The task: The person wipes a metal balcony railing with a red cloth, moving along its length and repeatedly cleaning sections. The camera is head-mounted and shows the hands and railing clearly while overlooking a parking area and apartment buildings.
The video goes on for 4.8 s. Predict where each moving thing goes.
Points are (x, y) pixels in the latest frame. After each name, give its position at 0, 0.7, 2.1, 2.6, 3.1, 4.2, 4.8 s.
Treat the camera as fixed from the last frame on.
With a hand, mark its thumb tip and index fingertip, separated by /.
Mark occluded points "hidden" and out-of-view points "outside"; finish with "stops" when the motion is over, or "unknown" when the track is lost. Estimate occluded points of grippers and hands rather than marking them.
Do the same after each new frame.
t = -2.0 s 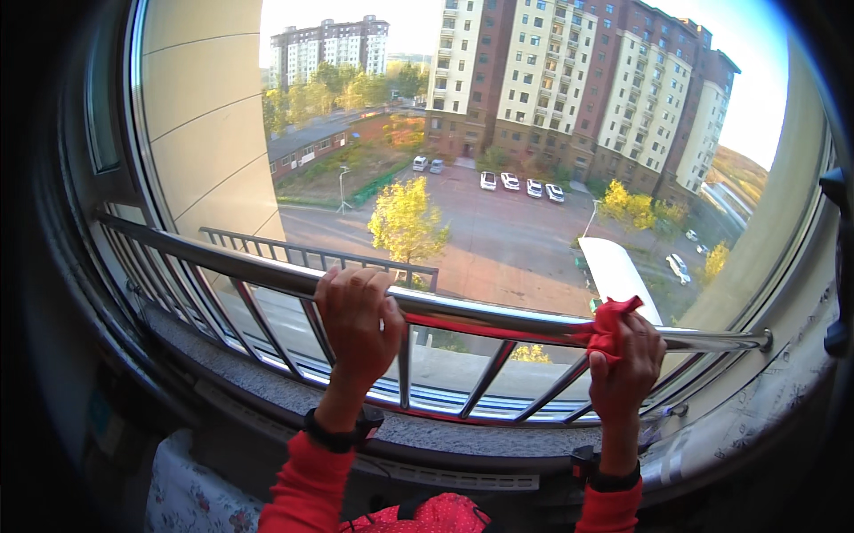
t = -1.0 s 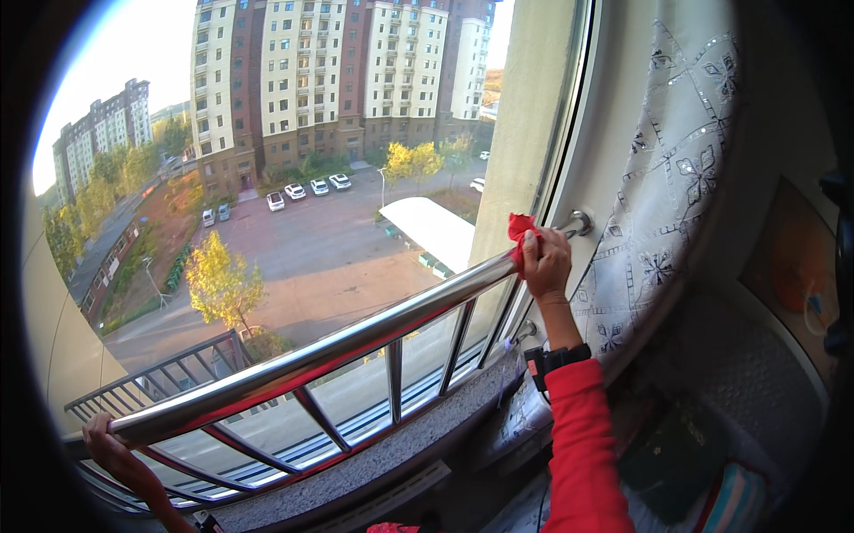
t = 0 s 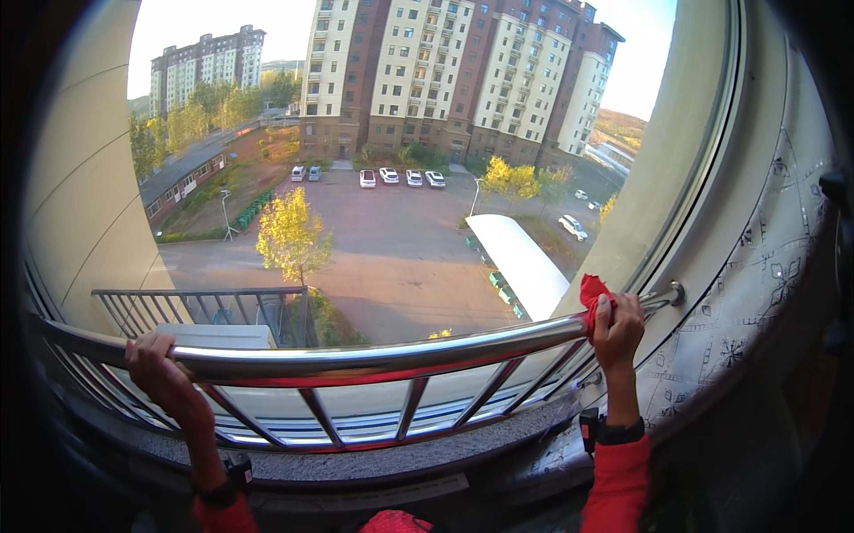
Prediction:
red cloth: (594, 301) (344, 321) (158, 345) (196, 345) (161, 342) (133, 343) (159, 343)
left hand: (163, 355)/(168, 340) (416, 390)/(412, 333) (186, 369)/(166, 337) (243, 378)/(209, 344) (169, 356)/(154, 328) (131, 342)/(125, 321) (162, 352)/(150, 329)
right hand: (602, 297)/(605, 298) (376, 330)/(377, 297) (469, 308)/(469, 328) (467, 312)/(463, 331) (460, 320)/(455, 336) stops

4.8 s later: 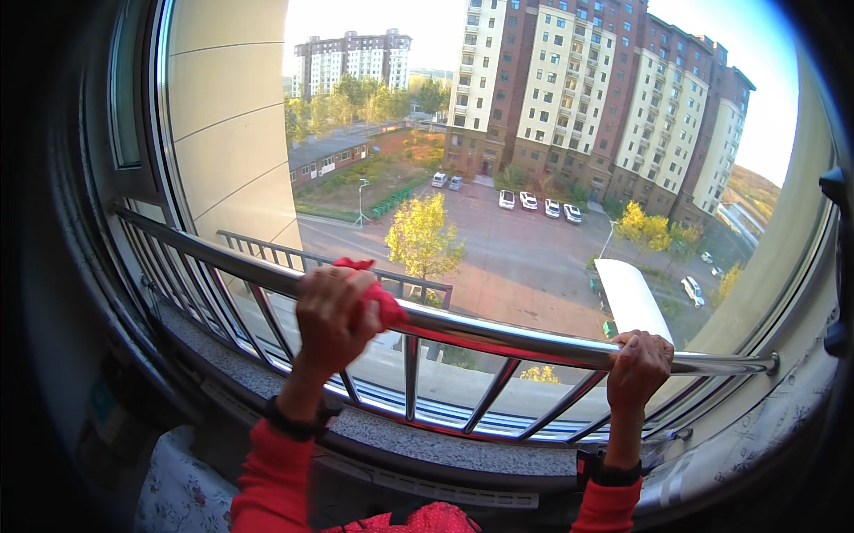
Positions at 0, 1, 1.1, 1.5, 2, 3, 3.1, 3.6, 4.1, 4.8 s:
red cloth: (372, 293) (258, 259) (242, 256) (230, 250) (435, 308) (318, 274) (277, 267) (267, 300) (291, 343) (276, 316)
left hand: (371, 301)/(367, 278) (251, 256)/(251, 243) (229, 250)/(233, 238) (220, 239)/(224, 233) (450, 320)/(431, 294) (315, 278)/(310, 262) (266, 265)/(261, 253) (273, 293)/(247, 280) (305, 343)/(278, 331) (288, 314)/(261, 303)
right hand: (636, 337)/(622, 348) (644, 336)/(635, 346) (644, 337)/(635, 347) (643, 339)/(629, 350) (637, 339)/(623, 349) (639, 339)/(628, 350) (640, 339)/(629, 349) (648, 342)/(635, 346) (654, 343)/(639, 340) (647, 344)/(634, 341)

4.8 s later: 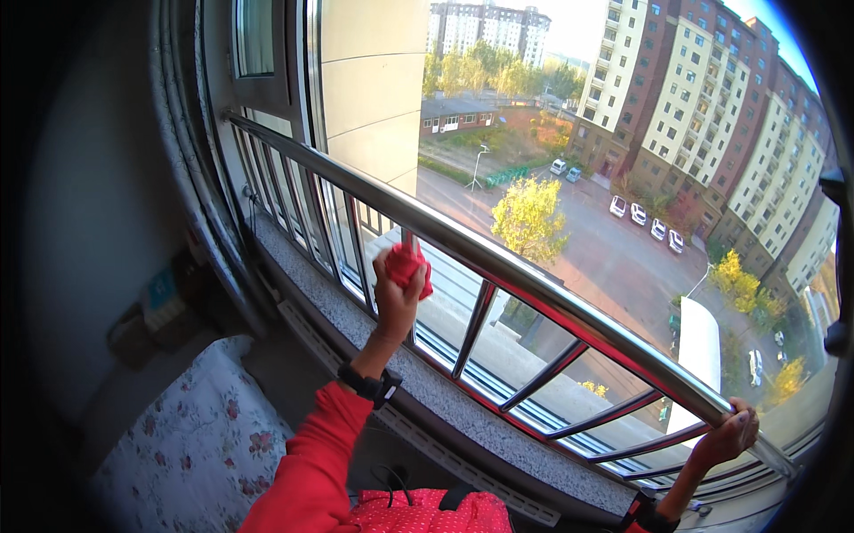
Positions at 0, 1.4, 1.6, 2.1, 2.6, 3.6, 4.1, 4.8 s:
red cloth: (407, 268) (465, 298) (479, 303) (453, 364) (469, 313) (447, 369) (540, 348) (499, 395)
left hand: (421, 270)/(393, 249) (471, 298)/(461, 274) (492, 304)/(473, 275) (467, 368)/(450, 346) (485, 317)/(463, 293) (457, 372)/(439, 351) (544, 346)/(545, 328) (511, 404)/(501, 383)

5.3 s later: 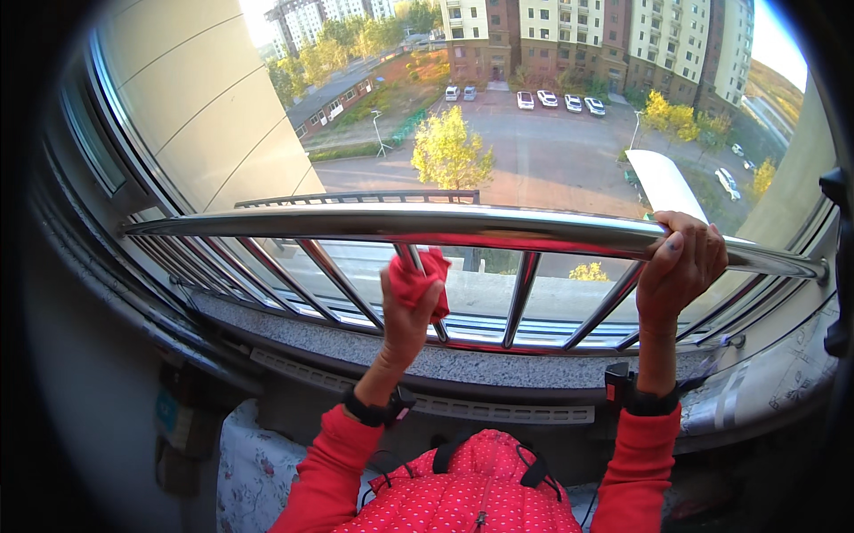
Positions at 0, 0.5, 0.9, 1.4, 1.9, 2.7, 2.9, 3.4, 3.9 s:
red cloth: (419, 280) (433, 313) (435, 351) (521, 256) (520, 306) (528, 251) (530, 282) (492, 328) (555, 350)
left hand: (438, 284)/(410, 261) (450, 315)/(428, 297) (449, 349)/(427, 331) (542, 274)/(517, 232) (529, 326)/(511, 302) (543, 287)/(517, 246) (546, 295)/(518, 257) (507, 353)/(495, 331) (558, 397)/(565, 338)
right hand: (678, 234)/(663, 222) (677, 235)/(662, 223) (674, 234)/(662, 222) (667, 236)/(660, 224) (669, 236)/(660, 223) (671, 239)/(660, 227) (671, 239)/(660, 227) (658, 254)/(661, 232) (546, 385)/(573, 359)

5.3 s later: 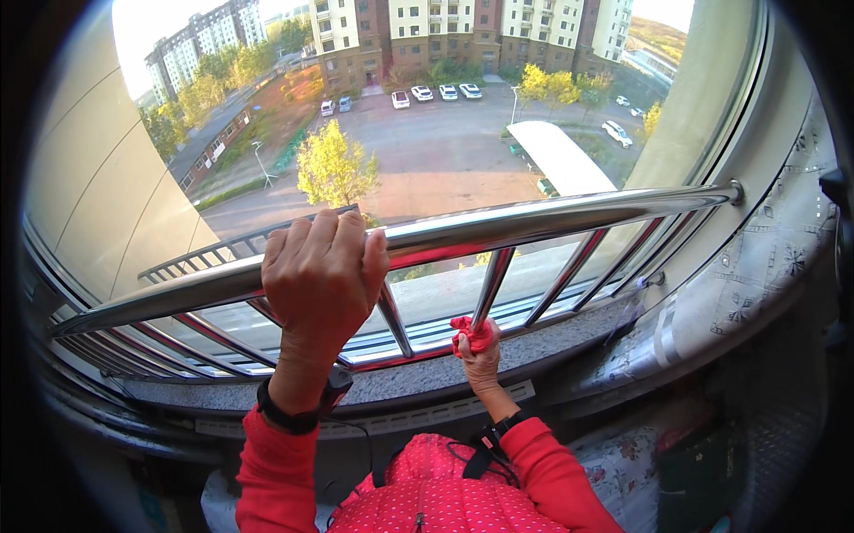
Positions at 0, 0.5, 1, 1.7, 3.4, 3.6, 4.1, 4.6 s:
red cloth: (470, 336) (494, 271) (502, 330) (536, 309) (600, 274) (574, 305) (624, 246) (589, 303)
left hand: (372, 231)/(351, 228) (372, 232)/(349, 233) (406, 233)/(369, 234) (381, 223)/(359, 238) (339, 223)/(334, 236) (329, 223)/(328, 237) stops
right hand: (464, 330)/(484, 316) (476, 268)/(508, 244) (493, 329)/(517, 312) (525, 300)/(547, 291) (596, 262)/(610, 257) (569, 293)/(585, 287) (618, 239)/(634, 229) (590, 292)/(603, 284)

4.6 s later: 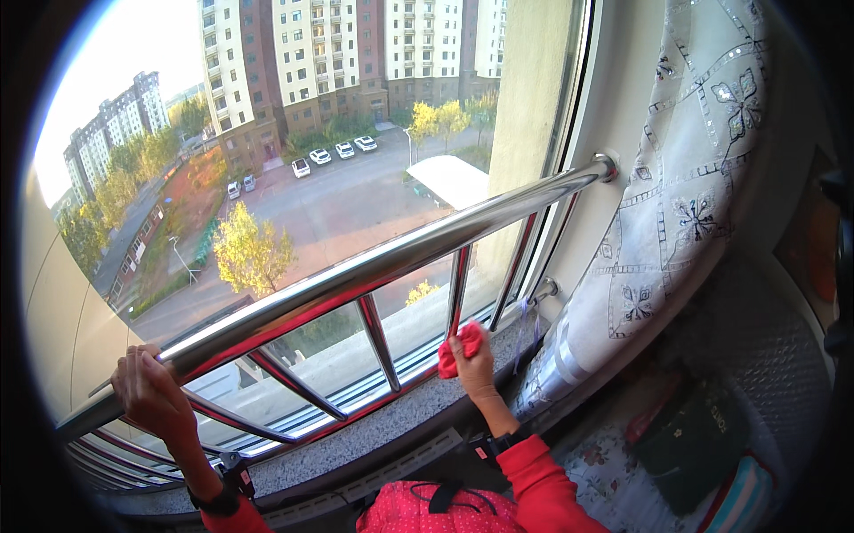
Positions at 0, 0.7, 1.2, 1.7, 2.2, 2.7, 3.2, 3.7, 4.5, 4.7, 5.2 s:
red cloth: (459, 348) (522, 252) (495, 323) (475, 231) (579, 171) (439, 251) (549, 259) (464, 340) (453, 345) (458, 333) (452, 338)
left hand: (142, 357)/(153, 364) (142, 360)/(151, 362) (141, 360)/(153, 362) (144, 359)/(156, 362) (145, 361)/(147, 359) (142, 361)/(150, 362) (139, 363)/(151, 360) (133, 366)/(146, 360) (128, 357)/(133, 348) stops
right hand: (455, 337)/(471, 323) (510, 241)/(532, 232) (491, 313)/(513, 302) (448, 222)/(471, 191) (565, 150)/(575, 149) (410, 249)/(438, 225) (568, 240)/(560, 232) (459, 325)/(464, 319) (450, 339)/(454, 332) (453, 327)/(456, 320) (449, 333)/(453, 326)

